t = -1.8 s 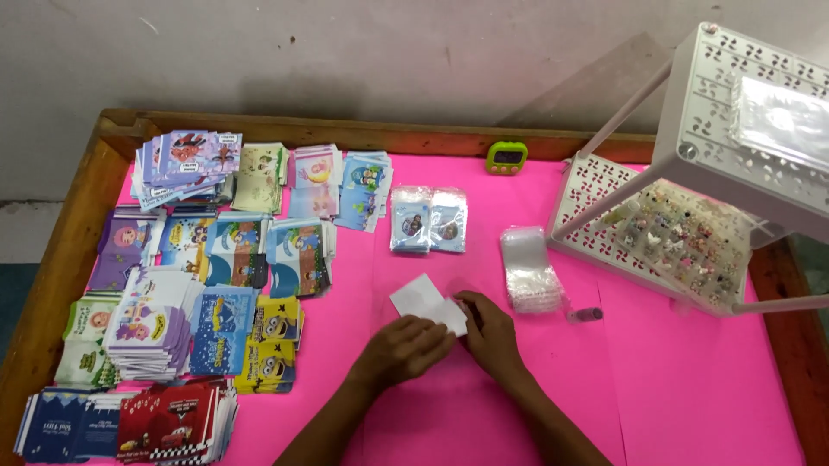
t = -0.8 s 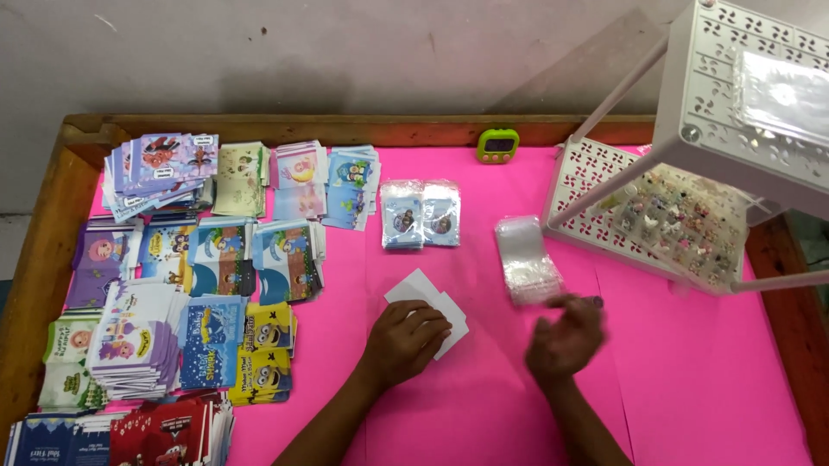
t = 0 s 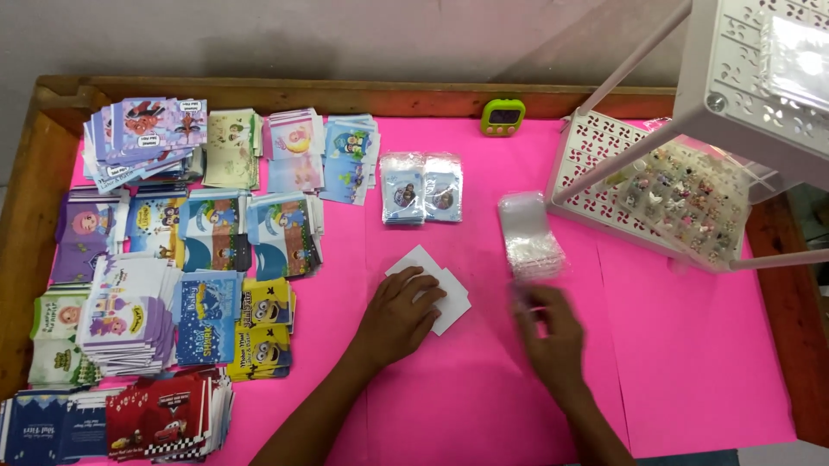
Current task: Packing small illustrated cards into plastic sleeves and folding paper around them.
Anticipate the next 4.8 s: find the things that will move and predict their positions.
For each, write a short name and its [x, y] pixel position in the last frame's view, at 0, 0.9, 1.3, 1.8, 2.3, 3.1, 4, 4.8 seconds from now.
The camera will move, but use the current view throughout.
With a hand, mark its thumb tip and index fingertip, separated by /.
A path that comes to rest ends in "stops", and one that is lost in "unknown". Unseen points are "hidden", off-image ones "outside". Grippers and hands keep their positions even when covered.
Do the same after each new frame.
small purple glue stick: [525, 303] [462, 340] [460, 287] [464, 289] [468, 329] [459, 287] [454, 345] [460, 286]
right hand: [517, 306]/[520, 290] [449, 345]/[448, 328] [447, 288]/[452, 277] [451, 290]/[456, 279] [453, 327]/[458, 321] [447, 287]/[453, 279] [442, 344]/[446, 333] [446, 287]/[456, 281]

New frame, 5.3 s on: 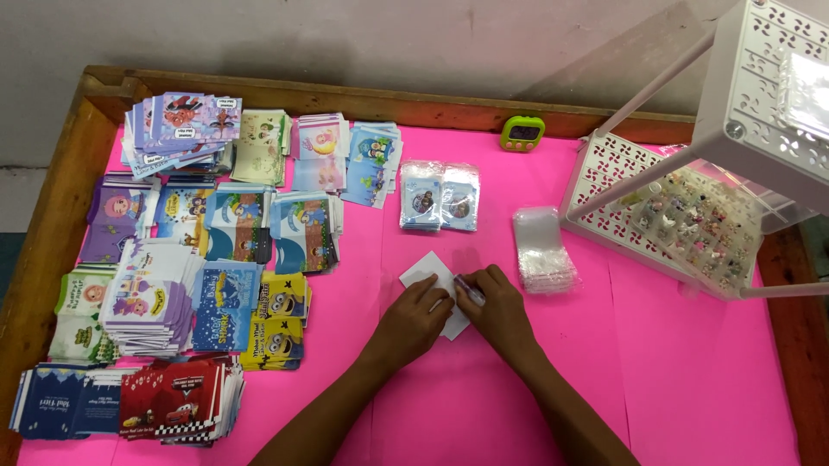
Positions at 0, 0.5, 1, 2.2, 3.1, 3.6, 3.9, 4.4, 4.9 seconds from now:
white and light-blue paper envelope: [439, 294] [439, 293] [440, 294] [440, 294] [437, 296] [439, 296] [443, 294] [444, 296] [464, 306]
small purple glue stick: [469, 290] [463, 351] [474, 338] [463, 351] [464, 291] [472, 298] [462, 346] [461, 352] [574, 316]
left hand: [448, 311]/[450, 302] [439, 302]/[444, 288] [427, 305]/[451, 292] [436, 303]/[447, 300] [444, 304]/[447, 300] [444, 301]/[447, 300] [449, 303]/[450, 302] [449, 304]/[452, 300] [463, 328]/[468, 303]
right hand: [455, 289]/[464, 283] [447, 349]/[455, 337] [460, 335]/[466, 329] [453, 348]/[457, 338] [452, 287]/[459, 284] [461, 300]/[465, 288] [453, 343]/[455, 333] [448, 347]/[454, 343] [566, 323]/[576, 307]

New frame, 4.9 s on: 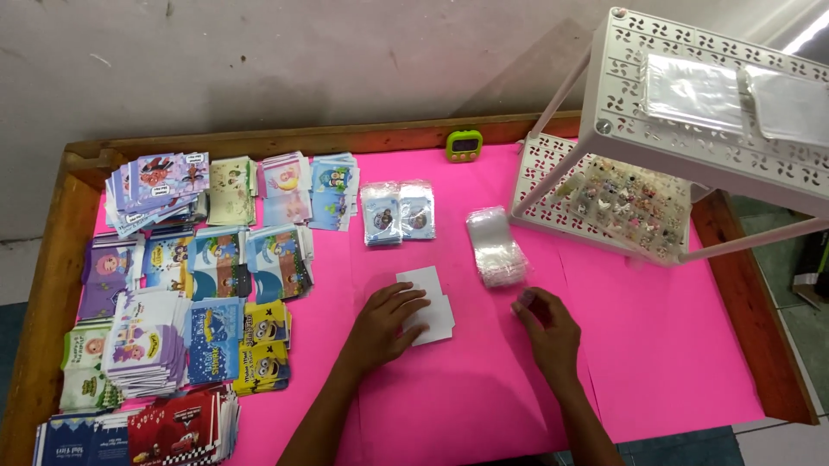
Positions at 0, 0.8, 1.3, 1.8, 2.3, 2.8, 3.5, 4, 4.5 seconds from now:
white and light-blue paper envelope: [425, 306] [423, 300] [423, 298] [424, 300] [424, 298] [424, 299] [425, 317] [424, 327] [427, 328]
left hand: [427, 325]/[428, 302] [415, 330]/[424, 309] [411, 334]/[424, 306] [409, 336]/[424, 307] [406, 336]/[424, 305] [406, 336]/[423, 308] [421, 310]/[416, 287] [422, 316]/[419, 309] [426, 319]/[419, 307]
right hand: [518, 307]/[525, 291] [456, 326]/[460, 327] [421, 334]/[434, 346] [452, 330]/[462, 342] [416, 337]/[428, 350] [459, 325]/[466, 339] [444, 316]/[434, 290] [444, 317]/[440, 313] [428, 305]/[436, 316]

